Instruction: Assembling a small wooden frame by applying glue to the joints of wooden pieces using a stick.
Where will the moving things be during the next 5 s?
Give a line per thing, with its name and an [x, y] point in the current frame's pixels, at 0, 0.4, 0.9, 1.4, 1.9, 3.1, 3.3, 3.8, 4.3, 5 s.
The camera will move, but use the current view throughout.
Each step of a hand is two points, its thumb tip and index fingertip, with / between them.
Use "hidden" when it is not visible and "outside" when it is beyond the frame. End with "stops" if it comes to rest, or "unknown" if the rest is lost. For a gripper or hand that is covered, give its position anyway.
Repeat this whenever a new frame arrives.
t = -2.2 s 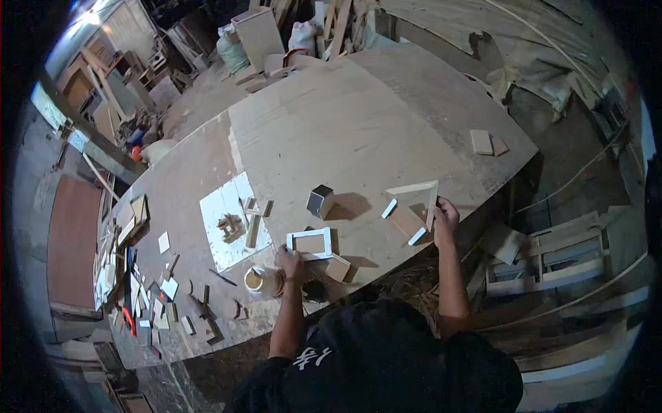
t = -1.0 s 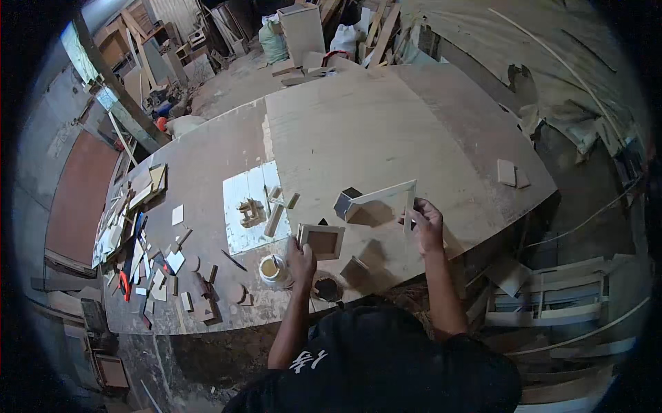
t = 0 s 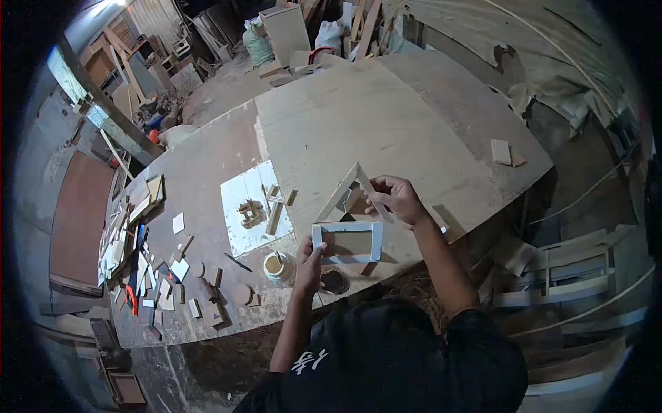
V-shaped wooden piece: [357, 177] [363, 177] [355, 180] [355, 179] [356, 178] [352, 193] [353, 195] [381, 166] [357, 191] [361, 205]
right hand: [374, 195]/[367, 186] [379, 196]/[374, 189] [373, 198]/[367, 189] [370, 204]/[365, 197] [373, 207]/[368, 197] [372, 215]/[370, 207] [372, 219]/[371, 210] [391, 196]/[388, 189] [374, 215]/[371, 207] [376, 237]/[372, 228]

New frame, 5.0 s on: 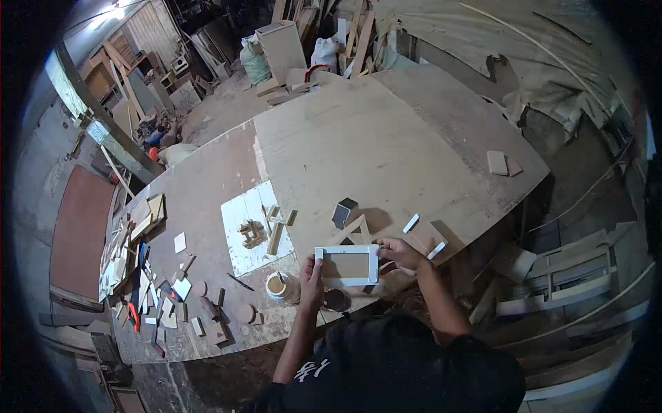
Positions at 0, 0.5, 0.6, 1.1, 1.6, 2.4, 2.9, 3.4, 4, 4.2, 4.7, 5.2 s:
white rectangular wooden frame: [346, 265] [352, 272] [352, 273] [357, 276] [348, 266] [348, 262] [347, 259] [336, 240] [334, 237] [335, 237] [340, 241] [345, 243]
V-shaped wooden piece: [360, 224] [358, 220] [358, 221] [357, 227] [354, 222] [350, 220] [347, 211] [329, 186] [325, 176] [327, 177] [331, 180] [336, 183]
left hand: [320, 259]/[324, 256] [328, 265]/[329, 258] [329, 266]/[329, 259] [333, 269]/[333, 262] [322, 262]/[322, 254] [320, 255]/[325, 252] [318, 256]/[320, 249] [304, 240]/[308, 234] [300, 238]/[303, 229] [300, 238]/[302, 228] [307, 242]/[306, 230] [314, 242]/[311, 229]
right hand: [375, 255]/[371, 246] [379, 256]/[373, 241] [380, 257]/[373, 243] [384, 261]/[378, 248] [381, 266]/[376, 256] [376, 261]/[375, 253] [374, 255]/[372, 244] [367, 232]/[366, 215] [365, 228]/[365, 208] [366, 228]/[365, 209] [371, 231]/[369, 213] [377, 234]/[374, 215]

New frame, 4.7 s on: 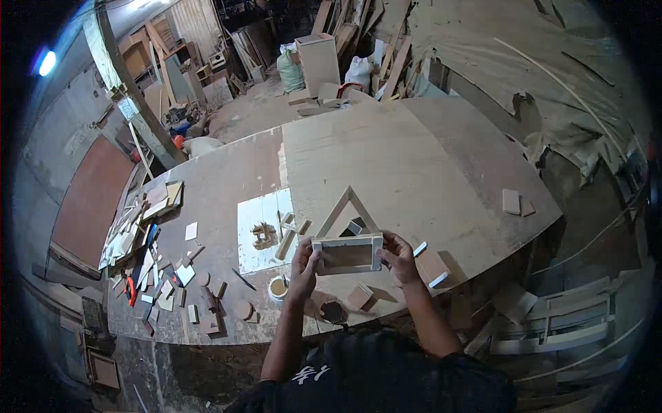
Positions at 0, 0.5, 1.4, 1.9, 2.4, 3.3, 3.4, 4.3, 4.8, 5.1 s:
white rectangular wooden frame: [348, 256] [353, 258] [355, 263] [363, 264] [368, 264] [350, 258] [351, 257] [368, 243] [334, 264] [301, 285]
V-shaped wooden piece: [349, 197] [353, 200] [354, 205] [364, 208] [368, 210] [353, 204] [355, 202] [378, 193] [356, 220] [326, 238]
left hand: [317, 252]/[317, 240] [323, 253]/[322, 240] [325, 257]/[328, 249] [335, 260]/[334, 246] [338, 259]/[342, 251] [322, 251]/[325, 244] [322, 249]/[325, 242] [335, 238]/[338, 228] [303, 260]/[301, 247] [273, 274]/[274, 260]
right hand: [378, 251]/[379, 234] [384, 255]/[384, 236] [384, 258]/[384, 243] [393, 257]/[391, 246] [397, 258]/[395, 247] [381, 253]/[381, 242] [382, 252]/[382, 241] [397, 244]/[399, 228] [364, 242]/[365, 214] [315, 248]/[313, 236]

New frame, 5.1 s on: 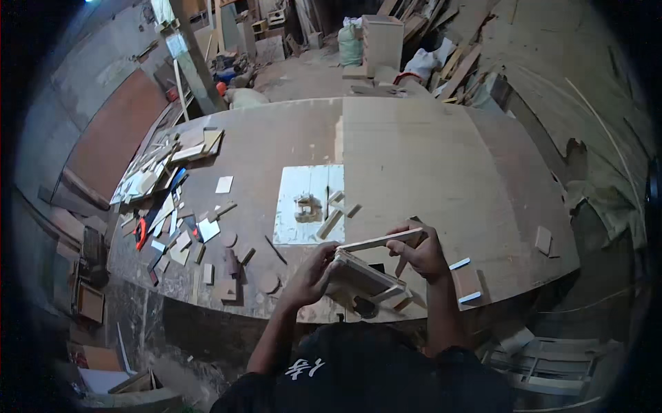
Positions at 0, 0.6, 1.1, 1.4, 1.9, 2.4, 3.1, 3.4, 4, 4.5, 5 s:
white rectangular wooden frame: [364, 280] [290, 292] [280, 283] stops
V-shaped wooden piece: [405, 239] [348, 253] [296, 284] [296, 287] [287, 285] [290, 287] [305, 290] [309, 292] [302, 295] [295, 295] [302, 295]
wooden glue stick: [331, 268] [331, 268] [331, 268] [331, 268] [332, 271] [346, 263] [370, 274] [374, 275] [344, 268] [355, 259] [366, 263]
left hand: [336, 263]/[339, 247] [274, 269]/[274, 265] [276, 287]/[292, 283] [291, 288]/[299, 291] [288, 289]/[293, 298] [292, 291]/[296, 297] [310, 297]/[310, 304] [315, 301]/[309, 308] [307, 304]/[304, 309] [303, 305]/[300, 310] [307, 307]/[307, 311]
right hand: [392, 246]/[391, 232] [342, 249]/[345, 246] [295, 280]/[301, 277] [306, 288]/[311, 286] [335, 270]/[343, 270] [362, 263]/[365, 263] [402, 273]/[404, 273] [405, 275]/[407, 273] [356, 265]/[358, 263] [370, 250]/[373, 245] [394, 255]/[397, 251]

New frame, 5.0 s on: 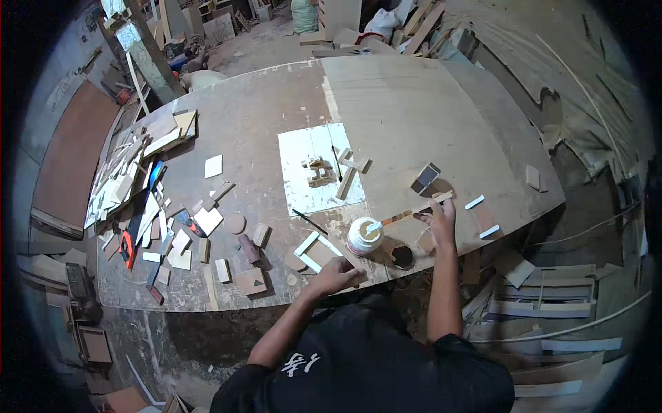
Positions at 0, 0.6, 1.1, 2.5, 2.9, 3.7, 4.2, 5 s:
V-shaped wooden piece: [352, 261] [361, 260] [362, 263] [365, 266] [366, 267] [368, 268] [382, 275] [384, 274]
wooden glue stick: [410, 212] [415, 218] [411, 224] [409, 223] [412, 221] [414, 219] [409, 228] [414, 219]
left hand: [363, 272]/[360, 277] [371, 272]/[369, 272] [373, 274]/[368, 274] [374, 275]/[369, 278] [373, 276]/[368, 277] [376, 279]/[370, 279] [385, 280]/[384, 276] [387, 280]/[386, 275]
right hand: [432, 200]/[432, 196] [434, 209]/[439, 206] [432, 215]/[437, 211] [430, 217]/[436, 211] [434, 214]/[438, 211] [438, 214]/[442, 211] [432, 218]/[436, 215] [437, 212]/[440, 209]

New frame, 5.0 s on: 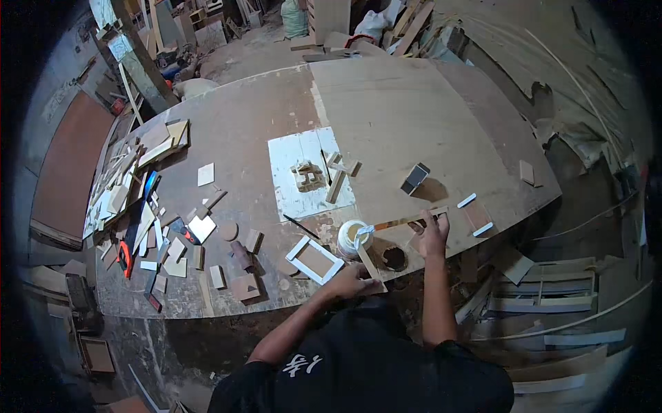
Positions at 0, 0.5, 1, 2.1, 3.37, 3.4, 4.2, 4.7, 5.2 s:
V-shaped wooden piece: [374, 276] [374, 276] [372, 276] [327, 205] [326, 213] [326, 213] [321, 213] stops
wooden glue stick: [402, 220] [397, 228] [395, 224] [393, 242] [389, 245] [389, 245] stops
left hand: [378, 282]/[377, 277] [377, 283]/[374, 279] [375, 284]/[374, 281] [337, 218]/[334, 207] [336, 227]/[332, 215] [335, 227]/[332, 216] [332, 227]/[327, 214] stops
right hand: [426, 212]/[429, 209] [418, 214]/[421, 209] [417, 214]/[421, 210] [419, 232]/[426, 226] [411, 227]/[417, 232] [410, 228]/[417, 232] [408, 240]/[415, 234] stops

